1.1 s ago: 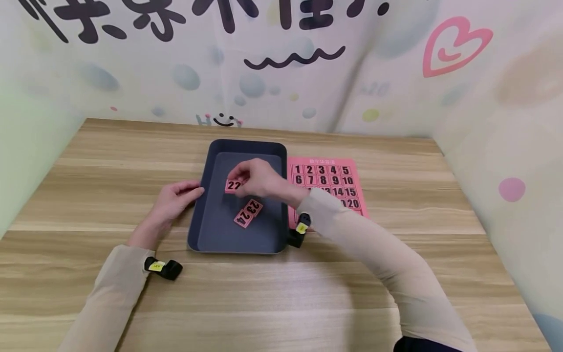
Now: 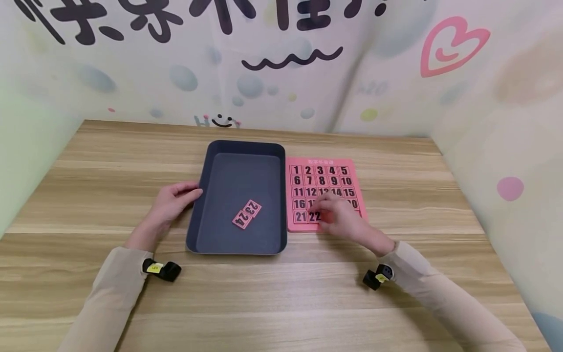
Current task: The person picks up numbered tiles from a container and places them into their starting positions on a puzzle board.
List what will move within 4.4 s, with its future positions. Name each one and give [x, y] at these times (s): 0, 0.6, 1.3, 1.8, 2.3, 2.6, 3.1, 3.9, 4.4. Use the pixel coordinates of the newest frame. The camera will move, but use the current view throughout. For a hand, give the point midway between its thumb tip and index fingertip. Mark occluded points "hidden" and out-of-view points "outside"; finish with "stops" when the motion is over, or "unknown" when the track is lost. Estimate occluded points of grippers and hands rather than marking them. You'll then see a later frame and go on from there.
pink number 23 tile: [252, 208] [252, 208] [252, 208] [254, 206] [273, 194] [304, 196] [322, 208] stops
right hand: [315, 217] [302, 206] [249, 206] [250, 206] [270, 194] [301, 197] [319, 209] [323, 211] [318, 211]

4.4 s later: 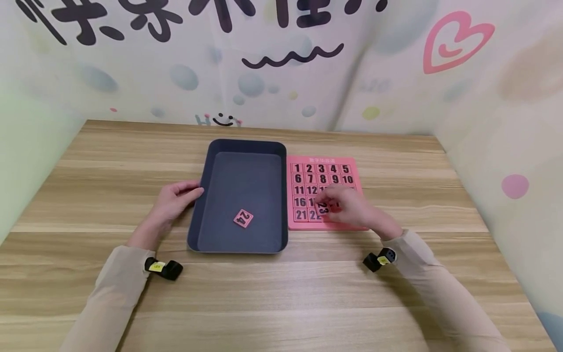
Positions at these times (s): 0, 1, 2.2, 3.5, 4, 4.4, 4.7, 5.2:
pink number 24 tile: [243, 218] [243, 218] [243, 218] [249, 219] [303, 202] [326, 207] [333, 209] [336, 205]
right hand: [319, 210] [322, 212] [289, 204] [249, 220] [300, 206] [323, 210] [330, 211] [332, 209]

